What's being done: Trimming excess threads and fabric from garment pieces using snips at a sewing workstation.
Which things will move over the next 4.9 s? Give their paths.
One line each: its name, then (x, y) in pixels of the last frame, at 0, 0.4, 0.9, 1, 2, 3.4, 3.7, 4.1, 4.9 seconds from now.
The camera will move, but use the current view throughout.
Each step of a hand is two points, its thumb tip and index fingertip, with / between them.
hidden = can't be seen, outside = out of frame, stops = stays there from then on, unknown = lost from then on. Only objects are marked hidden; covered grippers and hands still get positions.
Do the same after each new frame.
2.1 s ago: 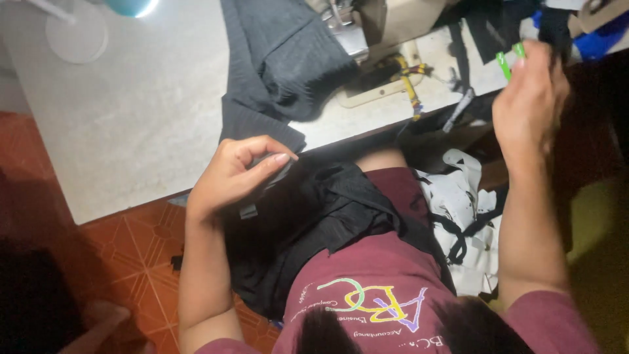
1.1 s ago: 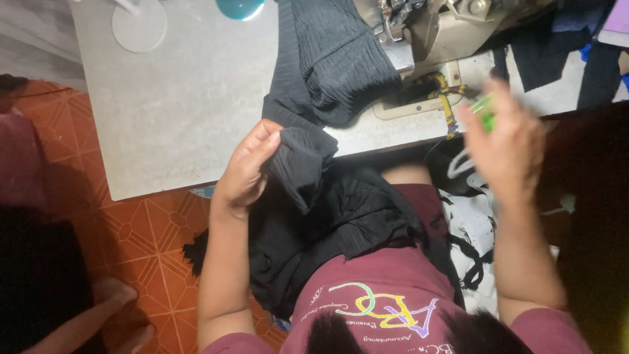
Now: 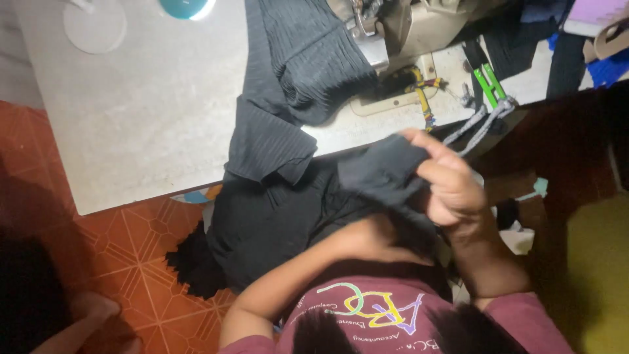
dark ribbed garment: (300, 74) (300, 74) (301, 63) (299, 64) (297, 67) (323, 52) (310, 73) (327, 63) (333, 57)
long dark fabric strip: (385, 172) (340, 188) (177, 109) (177, 111) (172, 94) (162, 86) (161, 74) (159, 72) (224, 56)
left hand: (418, 255)/(433, 251) (156, 254)/(181, 239) (345, 145)/(335, 102) (353, 142)/(342, 111) (325, 108)/(339, 102) (307, 17)/(317, 16) outside (335, 45)/(317, 46) (315, 19)/(315, 17)
right hand: (407, 159)/(402, 147) (492, 146)/(490, 107) (349, 148)/(358, 92) (348, 149)/(356, 87) (353, 97)/(343, 104) (356, 38)/(336, 30) (369, 54)/(339, 29) (365, 62)/(343, 26) (348, 45)/(356, 26)

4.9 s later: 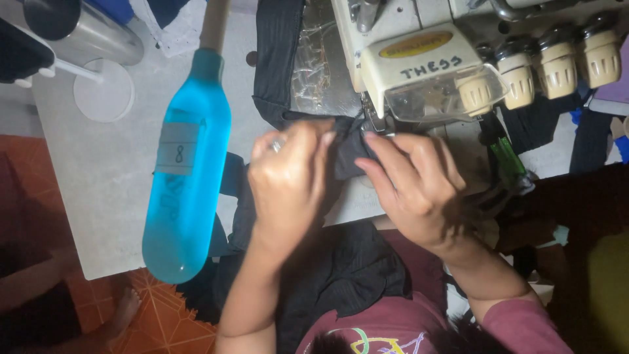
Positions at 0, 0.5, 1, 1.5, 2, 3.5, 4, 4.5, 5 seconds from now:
dark ribbed garment: (344, 152) (317, 129) (324, 128) (326, 126) (299, 123) stops
long dark fabric strip: (228, 177) (162, 175) (232, 176) (231, 180) (162, 186) (167, 178) stops
left hand: (325, 134)/(325, 132) (325, 147)/(311, 147) (327, 143)/(318, 163) (332, 136)/(320, 150) (317, 140)/(327, 133) (326, 142)/(338, 134) (319, 142)/(336, 126) stops
right hand: (360, 155)/(369, 141) (366, 164)/(384, 156) (376, 179)/(386, 177) (392, 167)/(407, 175) (388, 141)/(347, 129) (373, 161)/(366, 159) (376, 160)/(366, 157) (382, 158)/(370, 159) (390, 156)/(367, 156)

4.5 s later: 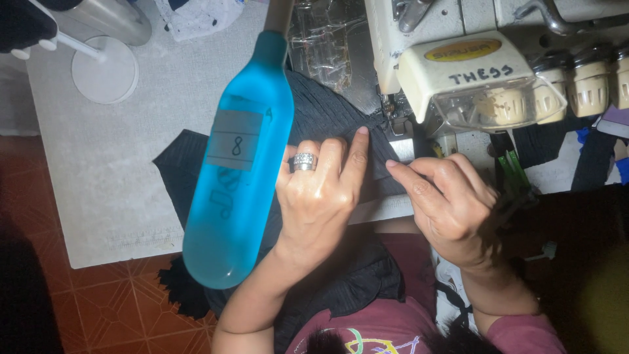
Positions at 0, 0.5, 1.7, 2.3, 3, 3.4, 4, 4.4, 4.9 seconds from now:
dark ribbed garment: (322, 118) (321, 119) (369, 177) (315, 140) (318, 130) (334, 125) (350, 149) (347, 155) (347, 158)
long dark fabric strip: (177, 167) (176, 169) (238, 190) (241, 176) (232, 161) (224, 168) (228, 171) stops
left hand: (340, 144)/(362, 129) (340, 144)/(362, 127) (362, 151)/(353, 154) (369, 178)/(377, 144) (386, 166)/(403, 140) (402, 197)/(408, 174) (400, 217)/(399, 212) (413, 230)/(420, 225) (420, 234)/(420, 230)
right hand: (403, 162)/(390, 162) (411, 161)/(388, 159) (410, 150)/(381, 134) (386, 173)/(397, 146) (395, 202)/(396, 176) (400, 205)/(393, 188) (399, 218)/(398, 191) (406, 231)/(405, 212) (417, 217)/(408, 222)

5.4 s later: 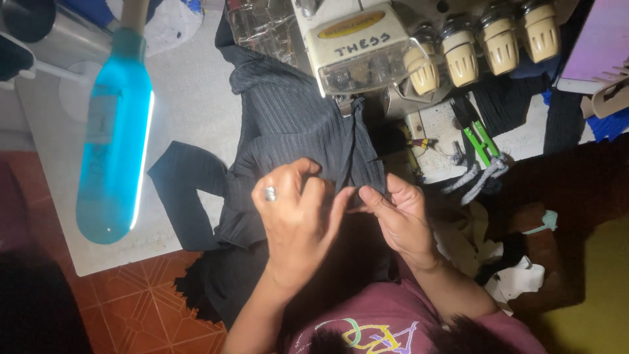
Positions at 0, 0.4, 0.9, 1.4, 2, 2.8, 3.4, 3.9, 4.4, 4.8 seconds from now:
dark ribbed garment: (300, 138) (303, 144) (306, 147) (307, 130) (302, 122) (298, 124) (264, 92) (236, 98) (276, 150) (302, 156)
long dark fabric strip: (179, 175) (186, 173) (186, 175) (185, 174) (183, 172) (182, 174) (190, 174) (207, 182) (225, 198) (238, 230)
left hand: (348, 187)/(321, 196) (362, 205)/(367, 200) (372, 207)/(375, 202) (355, 186)/(369, 170) (346, 170)/(342, 160) (290, 110)/(296, 102) (315, 155)/(328, 129) (317, 129)/(307, 79) (330, 176)/(323, 124) (362, 176)/(355, 120)
right hand: (365, 192)/(358, 178) (361, 188)/(358, 186) (371, 202)/(360, 192) (370, 196)/(364, 179) (373, 192)/(364, 188) (348, 150)/(370, 175) (348, 125)/(367, 155) (371, 153)/(378, 188) (327, 207)/(328, 200) (366, 223)/(374, 187)

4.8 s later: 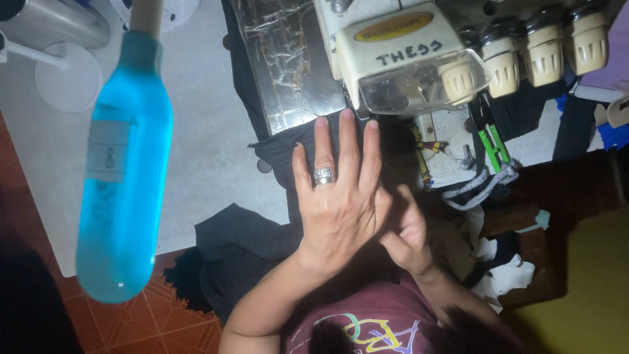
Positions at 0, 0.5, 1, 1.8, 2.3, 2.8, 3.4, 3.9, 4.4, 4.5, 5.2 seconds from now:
dark ribbed garment: (310, 157) (311, 161) (324, 161) (324, 160) (321, 161) (311, 160) (310, 148) (306, 143) (297, 142) (296, 139) (302, 139)
long dark fabric strip: (241, 236) (258, 262) hidden hidden hidden hidden hidden hidden hidden hidden hidden
left hand: (377, 182)/(373, 124) (388, 180)/(370, 132) (350, 164)/(352, 165) (343, 174)/(342, 177) (343, 172)/(344, 176) (356, 177)/(362, 166) (387, 187)/(368, 171) (370, 185)/(370, 159) (375, 181)/(370, 149) (373, 180)/(371, 146) (373, 198)/(373, 129)
right hand: (374, 228)/(383, 190) (372, 222)/(364, 206) (376, 187)/(386, 158) (359, 180)/(371, 175) (367, 166)/(361, 150) (351, 196)/(363, 183) (371, 188)/(375, 184) (378, 182)/(380, 196) (377, 181)/(380, 194) (377, 178)/(378, 191) (378, 186)/(370, 170)

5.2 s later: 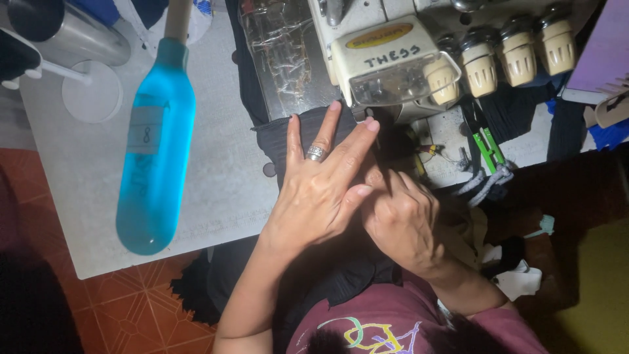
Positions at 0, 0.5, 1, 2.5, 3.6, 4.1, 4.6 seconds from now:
dark ribbed garment: (305, 138) (317, 158) (321, 169) (317, 168) (291, 247) (314, 173) (321, 176)
long dark fabric strip: hidden (339, 193) (299, 264) (196, 333) (286, 326) (347, 298) hidden
left hand: (370, 188)/(369, 126) (329, 241)/(320, 224) (277, 343)/(274, 325) (166, 337)/(165, 334) outside/(283, 329) (266, 330)/(256, 284) (358, 222)/(330, 200)
right hand: (376, 182)/(369, 167) (350, 227)/(337, 216) (382, 230)/(385, 213) (521, 302)/(508, 286) (337, 314)/(324, 315) (524, 324)/(515, 302) unknown

